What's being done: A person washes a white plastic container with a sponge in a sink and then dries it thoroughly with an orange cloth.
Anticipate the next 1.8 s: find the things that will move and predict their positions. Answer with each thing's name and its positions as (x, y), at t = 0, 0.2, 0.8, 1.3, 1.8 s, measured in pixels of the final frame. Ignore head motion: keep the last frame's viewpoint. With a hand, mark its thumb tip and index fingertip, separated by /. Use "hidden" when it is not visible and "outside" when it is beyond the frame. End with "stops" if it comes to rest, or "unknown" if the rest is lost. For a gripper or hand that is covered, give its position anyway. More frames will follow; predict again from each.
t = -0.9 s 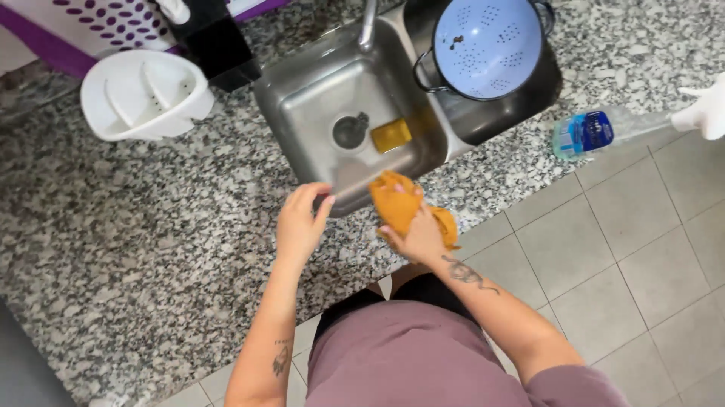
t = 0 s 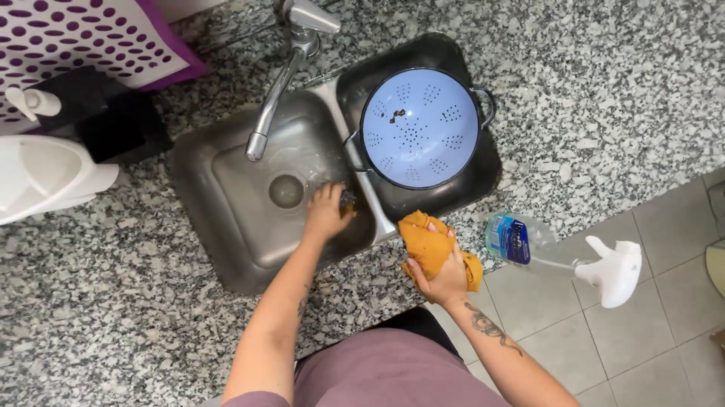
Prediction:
yellow sponge: (344, 203) (347, 232) (321, 257) (291, 286) (287, 281)
left hand: (352, 214)/(344, 188) (363, 242)/(347, 221) (307, 230)/(307, 246) (303, 290)/(299, 265) (291, 276)/(303, 258)

